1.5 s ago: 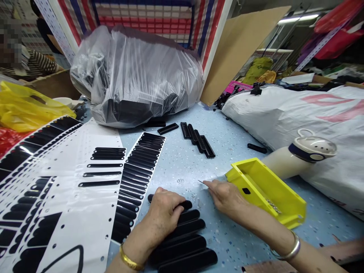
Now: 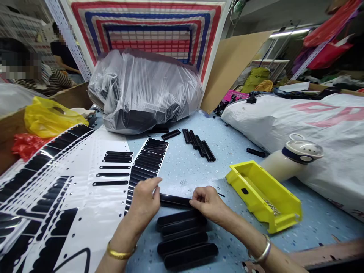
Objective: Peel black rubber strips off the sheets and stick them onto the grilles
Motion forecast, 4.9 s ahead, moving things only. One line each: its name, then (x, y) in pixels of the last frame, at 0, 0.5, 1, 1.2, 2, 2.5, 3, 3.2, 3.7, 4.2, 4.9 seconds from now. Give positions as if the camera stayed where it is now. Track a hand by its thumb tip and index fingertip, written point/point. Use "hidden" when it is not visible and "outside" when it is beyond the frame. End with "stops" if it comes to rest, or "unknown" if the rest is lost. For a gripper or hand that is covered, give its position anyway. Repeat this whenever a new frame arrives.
black oblong grille: (175, 202) (175, 202) (175, 202) (175, 202) (175, 202) (175, 202) (175, 202) (175, 202) (173, 203) (182, 205) (185, 215)
black oblong grille: (179, 218) (179, 218) (179, 218) (179, 218) (179, 218) (179, 218) (179, 218) (179, 218) (179, 218) (179, 218) (190, 234)
black rubber strip: (175, 199) (176, 198) (175, 199) (175, 198) (175, 198) (176, 199) (175, 198) (174, 199) (173, 199) (182, 203) hidden
left hand: (158, 189)/(165, 182) (162, 192)/(163, 201) (162, 193)/(163, 202) (162, 193)/(164, 202) (162, 193)/(163, 202) (162, 193)/(162, 202) (163, 193)/(163, 202) (163, 193)/(163, 203) (162, 193)/(163, 203) (184, 197)/(174, 197) (168, 272)/(168, 210)
right hand: (191, 202)/(195, 206) (191, 197)/(195, 201) (191, 197)/(196, 200) (191, 197)/(195, 201) (191, 196)/(196, 199) (192, 197)/(196, 201) (191, 197)/(196, 201) (191, 197)/(197, 201) (186, 193)/(192, 202) (186, 194)/(194, 207) (197, 222)/(194, 206)

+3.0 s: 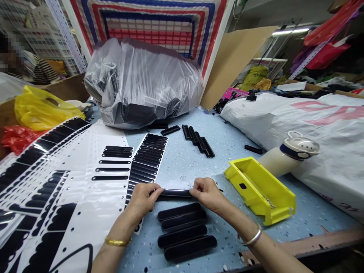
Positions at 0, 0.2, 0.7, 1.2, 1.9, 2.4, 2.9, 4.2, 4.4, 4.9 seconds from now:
black oblong grille: (175, 197) (175, 197) (173, 197) (182, 199) (185, 209) (183, 210) (184, 209) (182, 212) (183, 210) (182, 195)
black oblong grille: (179, 211) (179, 211) (179, 211) (179, 211) (184, 215) (182, 216) (185, 215) (180, 219) (180, 219) (181, 201)
black oblong grille: (184, 220) (184, 220) (184, 220) (184, 220) (183, 223) (185, 225) (186, 223) (181, 230) (180, 229) (178, 204)
black oblong grille: (182, 236) (182, 236) (182, 236) (182, 236) (183, 237) (189, 237) (188, 234) (180, 240) (180, 242) (179, 217)
black oblong grille: (191, 248) (191, 248) (191, 248) (191, 248) (189, 248) (193, 251) (190, 248) (185, 257) (185, 258) (182, 232)
black rubber strip: (175, 193) (174, 193) (173, 194) (181, 196) hidden hidden hidden hidden hidden hidden
left hand: (163, 188)/(163, 197) (162, 187)/(162, 197) (162, 188)/(162, 197) (184, 191)/(174, 191) (168, 263)/(167, 204) (169, 219)/(162, 195) (164, 218)/(169, 201) (159, 258)/(162, 206) (159, 257)/(162, 206) (166, 202)/(158, 185)
right hand: (191, 191)/(196, 195) (190, 191)/(196, 195) (186, 187)/(191, 196) (186, 188)/(193, 201) (197, 216)/(193, 200) (200, 198)/(187, 204) (198, 207)/(193, 205) outside/(203, 216) (211, 265)/(200, 219) (201, 201)/(195, 199)

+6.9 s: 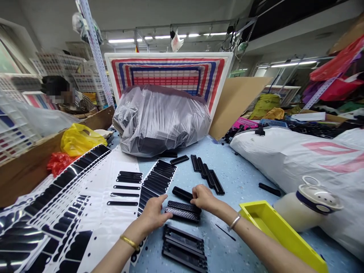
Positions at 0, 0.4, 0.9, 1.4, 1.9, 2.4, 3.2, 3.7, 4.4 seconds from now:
black oblong grille: (184, 194) (182, 193) (180, 206) (177, 226) (183, 228) stops
black oblong grille: (184, 206) (184, 207) (182, 212) (177, 233) (183, 236) stops
black oblong grille: (182, 215) (183, 214) (182, 219) (177, 245) (181, 249) stops
black oblong grille: (184, 238) (184, 238) (184, 238) (184, 238) (181, 268) outside (185, 272) stops
black oblong grille: (185, 257) (185, 257) (185, 257) (185, 257) (185, 257) (185, 257) outside outside outside
left hand: (170, 214)/(169, 199) (167, 214)/(174, 206) (170, 224)/(172, 202) (162, 249)/(168, 222) outside/(166, 262) outside/(167, 259) outside/(160, 259) outside outside
right hand: (188, 198)/(191, 196) (185, 196)/(187, 192) (184, 206)/(182, 210) (189, 229)/(183, 225) outside outside outside outside outside

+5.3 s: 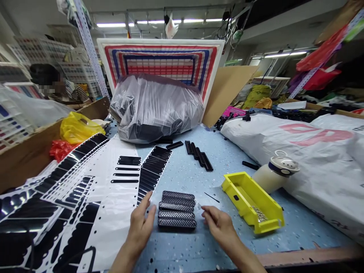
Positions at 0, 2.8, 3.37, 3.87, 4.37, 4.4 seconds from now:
black rubber strip: (125, 181) (138, 234) (192, 181) (184, 220) (179, 241) (179, 240)
white perforated backing sheet: (119, 197) (113, 229) (107, 184) (103, 214) (98, 216) (98, 216)
left hand: (154, 204)/(153, 192) (125, 242)/(125, 250) (84, 165)/(88, 158) (86, 199)/(86, 188) (166, 236)/(161, 248) (165, 235)/(160, 248)
right hand: (202, 213)/(196, 208) (113, 252)/(125, 253) (196, 179)/(193, 177) (194, 225)/(191, 220) (196, 245)/(191, 239) (199, 241)/(194, 236)

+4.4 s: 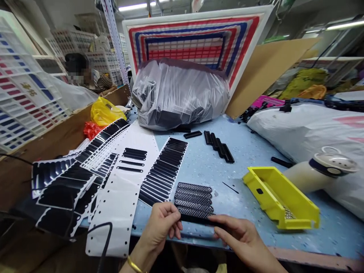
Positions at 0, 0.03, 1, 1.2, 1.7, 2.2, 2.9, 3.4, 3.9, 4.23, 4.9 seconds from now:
black oblong grille: (194, 213) (194, 213) (194, 213) (195, 224) (189, 224) (190, 223) (189, 222) (189, 222) (190, 222) (190, 222) (193, 224)
black rubber strip: (196, 219) (196, 219) (209, 219) (205, 228) (190, 222) (190, 223) (190, 221) (189, 221) (190, 222) stops
left hand: (185, 211)/(179, 221) (184, 211)/(179, 220) (178, 221)/(180, 214) (176, 228)/(179, 214) (178, 223)/(179, 216) (178, 223)/(179, 217) (177, 223)/(179, 216) (178, 223)/(179, 217) (179, 211)/(178, 217) (181, 212)/(177, 220) (182, 214)/(180, 221)
right hand: (214, 224)/(209, 219) (218, 222)/(212, 218) (219, 224)/(216, 222) (214, 231)/(209, 226) (205, 227)/(197, 223) (203, 226)/(195, 224) (203, 223)/(198, 226) (205, 222)/(199, 229) (204, 224)/(199, 230) (204, 224)/(198, 230) (202, 226)/(197, 224)

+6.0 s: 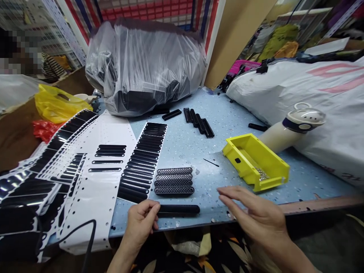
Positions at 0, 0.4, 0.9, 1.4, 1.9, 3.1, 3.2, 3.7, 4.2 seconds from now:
thin black pick tool: (211, 162) (211, 162) (211, 162) (211, 162) (211, 163) (206, 218) (205, 217) (203, 216) (202, 215)
left hand: (164, 203)/(161, 210) (164, 203)/(161, 209) (163, 204)/(161, 210) (161, 205)/(162, 207) (159, 208)/(159, 202) (190, 212)/(193, 211) (190, 212)/(192, 212) (189, 213)/(191, 213) (189, 213)/(190, 216)
right hand: (220, 196)/(214, 194) (202, 213)/(199, 208) (198, 213)/(193, 205) (195, 210)/(193, 212) (215, 167)/(212, 167) (218, 223)/(206, 221) (217, 223)/(204, 219) (213, 222)/(201, 222) (207, 218)/(202, 230)

